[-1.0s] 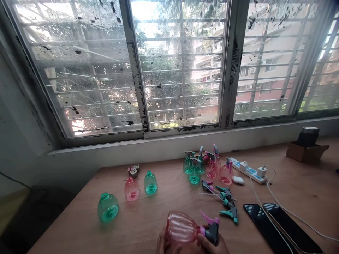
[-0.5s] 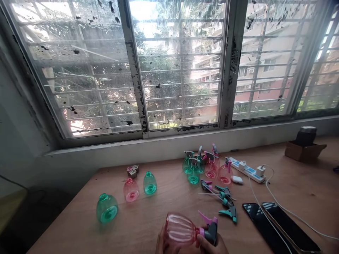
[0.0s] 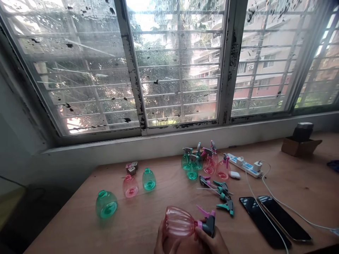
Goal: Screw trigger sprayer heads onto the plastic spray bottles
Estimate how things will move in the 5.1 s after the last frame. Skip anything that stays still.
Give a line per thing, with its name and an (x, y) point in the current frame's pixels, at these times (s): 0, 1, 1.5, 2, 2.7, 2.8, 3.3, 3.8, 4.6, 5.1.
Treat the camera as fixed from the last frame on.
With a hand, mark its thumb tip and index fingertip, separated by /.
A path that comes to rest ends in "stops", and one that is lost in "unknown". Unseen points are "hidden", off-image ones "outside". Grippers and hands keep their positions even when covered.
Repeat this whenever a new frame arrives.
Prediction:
pink plastic spray bottle: (180, 222) (180, 221) (199, 209) (208, 199) (175, 220) (173, 221) (169, 219) (169, 219) (169, 220) (173, 219)
pink and gray trigger sprayer head: (209, 224) (209, 222) (227, 212) (235, 202) (204, 221) (199, 221) (195, 220) (195, 220) (195, 220) (202, 222)
left hand: (177, 236)/(166, 219) (177, 236)/(165, 219) (197, 218)/(185, 201) (206, 208)/(194, 193) (173, 226)/(162, 215) (170, 223)/(164, 216) (166, 222)/(163, 215) (164, 222)/(161, 215) (164, 223)/(161, 215) (170, 224)/(163, 217)
right hand: (196, 226)/(196, 228) (196, 222)/(197, 234) (214, 212)/(217, 211) (223, 201)/(226, 196) (195, 222)/(190, 221) (203, 238)/(189, 217) (246, 210)/(262, 203) (251, 206)/(268, 207) (223, 198)/(227, 195) (211, 218)/(206, 213)

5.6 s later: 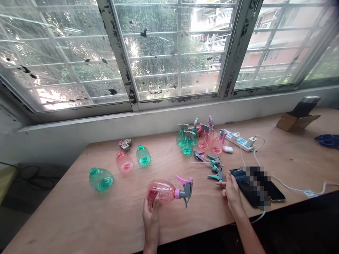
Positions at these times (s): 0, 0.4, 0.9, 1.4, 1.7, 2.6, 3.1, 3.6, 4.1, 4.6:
pink plastic spray bottle: (161, 192) (162, 192) (167, 191) (166, 194) (165, 192) (166, 190) (170, 191) (173, 192) (169, 194) (171, 194)
pink and gray trigger sprayer head: (186, 190) (188, 190) (192, 190) (190, 202) (188, 208) (192, 202) (194, 197) (200, 193) (196, 197) (198, 197)
left hand: (157, 195)/(154, 189) (158, 196)/(154, 189) (164, 200)/(153, 189) (163, 199)/(154, 192) (164, 193)/(159, 195) (162, 190)/(158, 187) (167, 206)/(158, 189) stops
right hand: (229, 173)/(224, 171) (200, 188)/(194, 185) (186, 191)/(182, 191) (180, 204)/(180, 198) (180, 210)/(179, 198) (183, 202)/(183, 195) (184, 199)/(184, 196) (190, 191)/(189, 197) (184, 199)/(183, 195) (185, 198)/(186, 199)

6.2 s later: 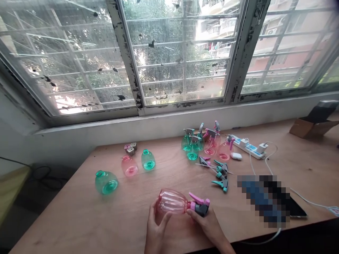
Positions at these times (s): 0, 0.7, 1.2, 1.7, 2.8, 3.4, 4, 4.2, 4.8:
right hand: (189, 209)/(189, 204) (189, 209)/(190, 205) (190, 208)/(190, 201) (189, 209)/(192, 207) (190, 209)/(190, 205) (191, 207)/(191, 212) stops

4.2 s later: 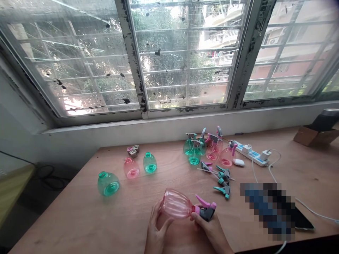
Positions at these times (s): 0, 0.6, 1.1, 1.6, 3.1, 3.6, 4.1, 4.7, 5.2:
pink plastic spray bottle: (177, 204) (176, 205) (177, 205) (177, 209) hidden hidden (166, 210) (176, 159) (171, 151)
pink and gray trigger sprayer head: (206, 212) (205, 212) (206, 212) (206, 212) hidden hidden (191, 197) (176, 144) (171, 139)
green plastic spray bottle: (150, 163) (150, 163) (150, 163) (150, 163) (150, 163) (150, 163) (150, 163) (153, 161) (170, 201)

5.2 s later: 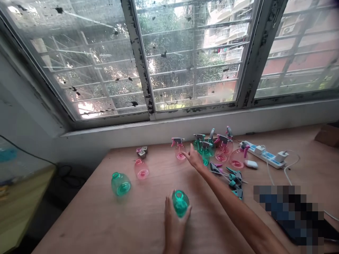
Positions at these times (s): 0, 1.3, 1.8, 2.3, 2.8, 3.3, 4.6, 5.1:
green plastic spray bottle: (181, 202) (165, 203) (164, 204) (173, 203) (180, 203) (182, 203) stops
teal and gray trigger sprayer head: (238, 193) (219, 215) (222, 218) (209, 217) (206, 220) (210, 222) (215, 220) (213, 221)
left hand: (185, 204)/(173, 191) (159, 219)/(161, 196) (162, 216)/(157, 196) (179, 211)/(169, 194) (182, 213)/(167, 198) (176, 209)/(170, 199) (183, 216)/(174, 200) (183, 216)/(172, 200)
right hand: (184, 154)/(187, 149) (214, 234)/(213, 226) (215, 235)/(216, 229) (206, 227)/(207, 222) (200, 218)/(196, 209) (200, 221)/(199, 213) (203, 215)/(203, 210) (201, 216)/(201, 211)

